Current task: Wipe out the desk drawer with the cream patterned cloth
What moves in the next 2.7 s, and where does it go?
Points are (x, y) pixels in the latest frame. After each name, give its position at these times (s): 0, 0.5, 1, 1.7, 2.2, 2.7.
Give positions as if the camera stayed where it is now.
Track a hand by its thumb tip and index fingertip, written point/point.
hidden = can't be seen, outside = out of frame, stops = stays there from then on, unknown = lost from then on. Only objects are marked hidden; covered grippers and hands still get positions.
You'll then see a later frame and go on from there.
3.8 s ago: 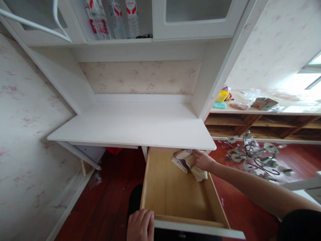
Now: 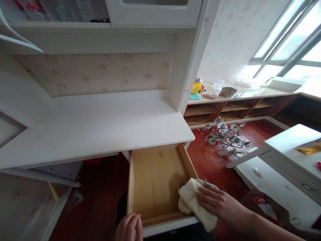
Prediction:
cream patterned cloth: (197, 201) (178, 153) (202, 181) (131, 189) (191, 175) (222, 172)
wooden desk drawer with white front: (160, 187) (167, 188) (161, 178) (165, 169) (158, 170) (160, 161)
left hand: (138, 219)/(138, 215) (137, 221)/(142, 212) (138, 204)/(144, 198) (112, 226)/(112, 224) (150, 202)/(144, 191) (148, 179)/(147, 172)
right hand: (209, 207)/(196, 204) (185, 153)/(178, 151) (224, 198)/(208, 184) (112, 207)/(112, 200) (190, 186)/(179, 177) (227, 164)/(225, 162)

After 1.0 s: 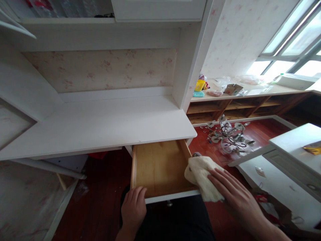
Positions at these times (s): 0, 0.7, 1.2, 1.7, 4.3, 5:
cream patterned cloth: (203, 175) (134, 180) (193, 170) (223, 168) hidden (137, 152)
wooden desk drawer with white front: (163, 171) (167, 163) (160, 164) (162, 156) (155, 140) (155, 140)
left hand: (141, 195)/(146, 189) (117, 212)/(117, 211) (152, 194)/(146, 184) (150, 173)/(149, 166) (127, 131)/(124, 128) (126, 131)/(124, 128)
right hand: (225, 192)/(208, 178) (116, 196)/(116, 189) (191, 180)/(180, 172) (228, 160)/(227, 159) unknown

